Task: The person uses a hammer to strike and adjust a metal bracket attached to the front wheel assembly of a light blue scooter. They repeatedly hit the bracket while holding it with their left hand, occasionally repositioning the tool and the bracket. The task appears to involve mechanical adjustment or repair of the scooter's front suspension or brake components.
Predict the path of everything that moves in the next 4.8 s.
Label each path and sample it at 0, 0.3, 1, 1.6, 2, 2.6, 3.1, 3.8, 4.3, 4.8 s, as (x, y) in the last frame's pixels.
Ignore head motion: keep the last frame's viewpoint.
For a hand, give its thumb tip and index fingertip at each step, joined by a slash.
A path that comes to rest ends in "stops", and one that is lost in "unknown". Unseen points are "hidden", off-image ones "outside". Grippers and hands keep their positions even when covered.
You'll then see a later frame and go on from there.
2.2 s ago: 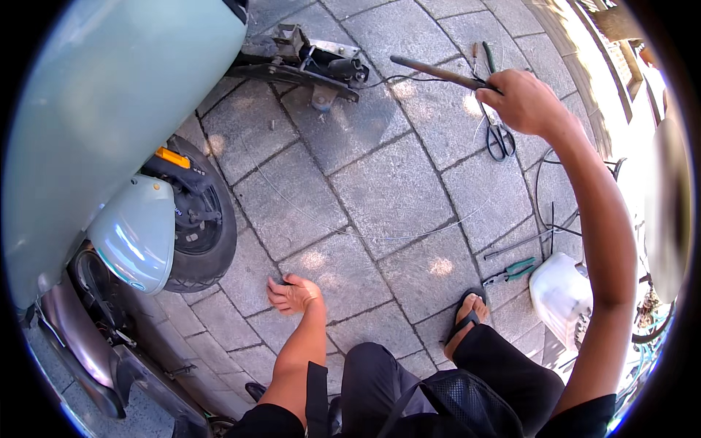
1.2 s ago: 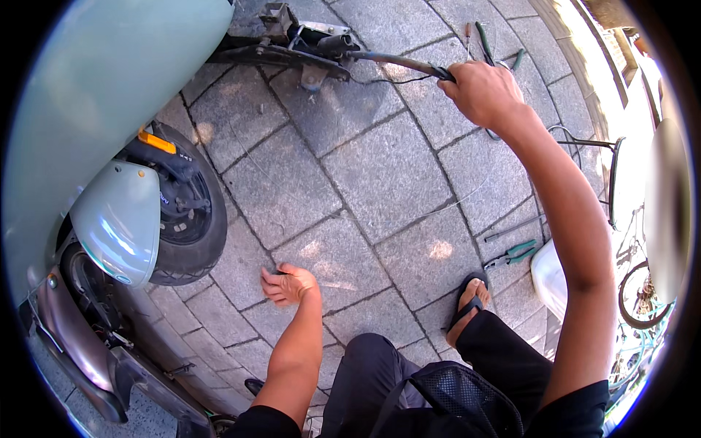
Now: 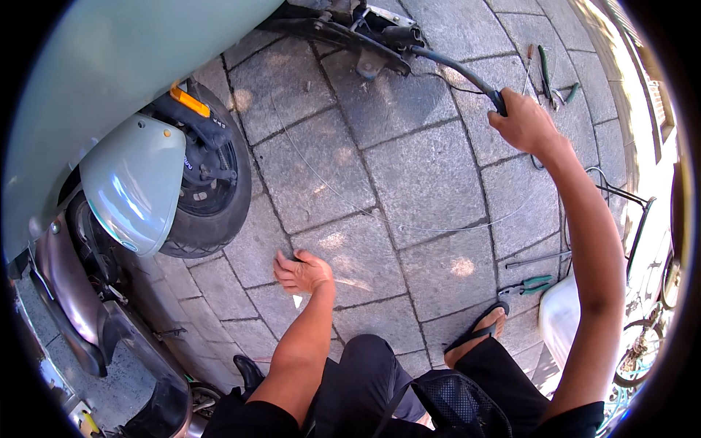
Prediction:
dark metal jack handle bar: (469, 74) (466, 73) (477, 140) stops
black metal floor jack: (350, 30) (350, 30) (350, 30) (344, 30) (362, 25) (385, 32) (355, 22) (352, 22) (358, 24) (358, 21)
left hand: (295, 252)/(274, 254) (298, 252)/(277, 253) (298, 252)/(277, 253) (302, 253)/(279, 255) (301, 253)/(279, 253) (300, 253)/(278, 254) (293, 261)/(266, 264) (185, 222)/(163, 225) (186, 232)/(168, 235) (179, 218)/(160, 221)
right hand: (492, 111)/(506, 114) (494, 105)/(505, 106) (434, 93)/(453, 55) (364, 50)/(376, 13) (385, 45)/(393, 7) (403, 48)/(408, 13) (397, 43)/(398, 11) (386, 57)/(390, 12) (395, 48)/(391, 12) (392, 45)/(393, 5)

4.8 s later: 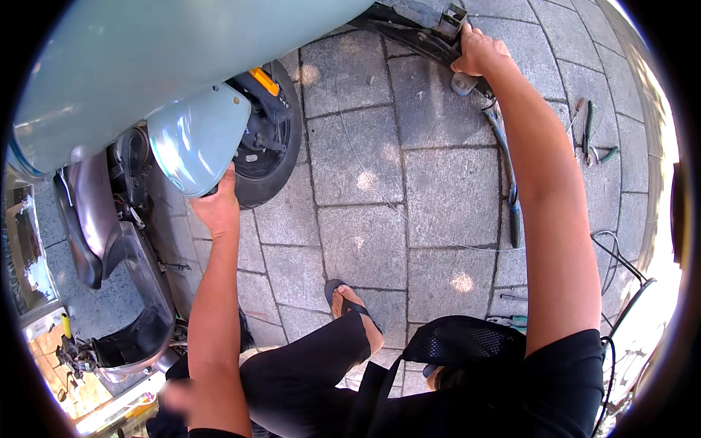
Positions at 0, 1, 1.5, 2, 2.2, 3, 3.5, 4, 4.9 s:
dark metal jack handle bar: (510, 175) (510, 175) (510, 175) (510, 175) (510, 175) (510, 175) (510, 175) (510, 175) (529, 173)
black metal floor jack: (433, 35) (433, 38) (438, 39) (434, 37) (434, 37) (430, 35) (430, 34) (439, 40) (446, 44)
left hand: (229, 162)/(210, 160) (354, 16)/(348, 18) (347, 14)/(344, 23) (341, 8)/(337, 14) (352, 15)/(343, 17) (371, 7)/(351, 15) (355, 14)/(342, 17) (400, 122)/(377, 79) (400, 37)/(377, 14)
right hand: (459, 65)/(468, 29) (465, 63)/(469, 40) (462, 66)/(469, 41) (454, 68)/(468, 42) (461, 62)/(464, 41) (457, 57)/(468, 37) (457, 59)/(466, 38) (469, 72)/(477, 42) (530, 203)/(531, 218)

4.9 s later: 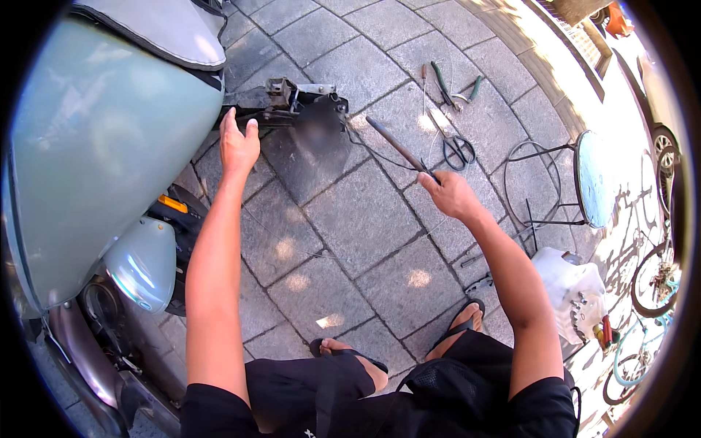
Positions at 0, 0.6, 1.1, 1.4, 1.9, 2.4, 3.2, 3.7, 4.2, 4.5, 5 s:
dark metal jack handle bar: (410, 157) (396, 121) (384, 105) (383, 104) (381, 103) (381, 106) (390, 110) (388, 110) (387, 112) (382, 109) (377, 121)
left hand: (253, 120)/(230, 112) (217, 133)/(216, 134) (215, 127)/(215, 125) (213, 123)/(213, 121) (217, 128)/(213, 124) (223, 126)/(216, 122) (232, 94)/(220, 107) (231, 93)/(222, 104) (228, 94)/(228, 112) (229, 93)/(235, 107) (232, 98)/(238, 106)
right hand: (421, 178)/(435, 188) (421, 140)/(437, 141) (403, 108)/(433, 116) (404, 112)/(434, 116) (404, 117)/(433, 118) (418, 127)/(437, 121) (426, 128)/(433, 121) (426, 127)/(434, 121) (425, 128)/(427, 119) (413, 118)/(429, 119) (417, 133)/(430, 135)

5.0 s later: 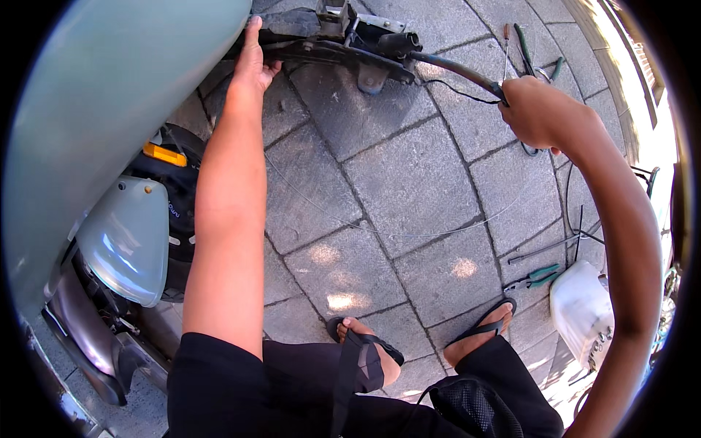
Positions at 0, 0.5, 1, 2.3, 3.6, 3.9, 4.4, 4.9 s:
dark metal jack handle bar: (473, 76) (467, 71) (472, 69) hidden (507, 140) stops
black metal floor jack: (340, 39) (340, 39) (340, 39) (336, 44) (349, 46) (348, 52) (313, 43) (317, 46)
left hand: (259, 18)/(266, 31) (275, 44)/(257, 64) (320, 229)/(302, 207) (339, 261)/(301, 208) (338, 257)/(302, 207) (338, 259)/(305, 208) (307, 252)/(272, 214) (148, 232)/(191, 202)
right hand: (513, 105)/(525, 111) (510, 98)/(517, 99) (513, 99)/(520, 101) (325, 19)/(344, 2) (320, 12)/outside (323, 19)/outside (326, 38)/(325, 20) (331, 45)/(328, 29)

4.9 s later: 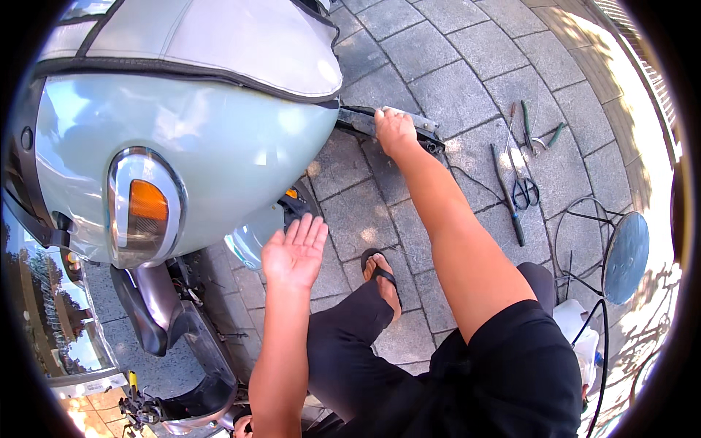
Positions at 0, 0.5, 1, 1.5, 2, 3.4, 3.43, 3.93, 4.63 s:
black metal floor jack: (378, 125) (378, 125) (375, 131) (360, 162) (357, 168) (362, 187) (359, 185) (359, 182) (337, 172)
left hand: (277, 228)/(300, 218) (278, 161)/(293, 143) (258, 148)/(279, 126) (254, 146)/(277, 125) (266, 154)/(284, 152) (329, 291)/(316, 289) stops
right hand: (385, 131)/(384, 118) (385, 133)/(383, 119) (375, 133)/(374, 119) (342, 177)/(345, 164) (338, 178)/(341, 162) (369, 169)/(386, 152) (369, 169)/(387, 154) (360, 158)/(371, 146) (324, 151)/(332, 130)

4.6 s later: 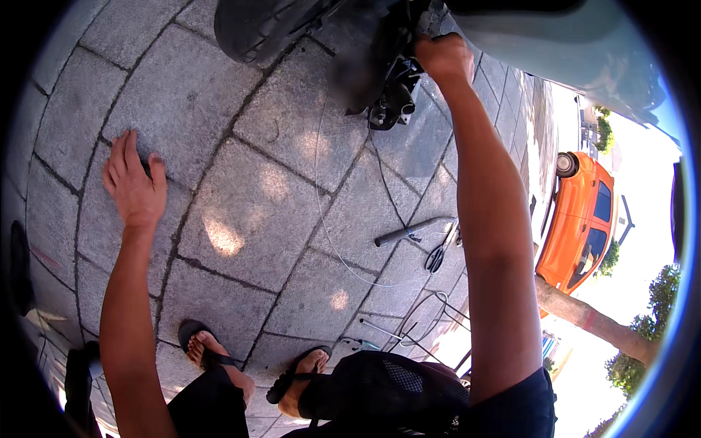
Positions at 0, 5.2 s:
black metal floor jack: (396, 60) (382, 32)
left hand: (150, 156)/(130, 131) (344, 48)/(336, 28)

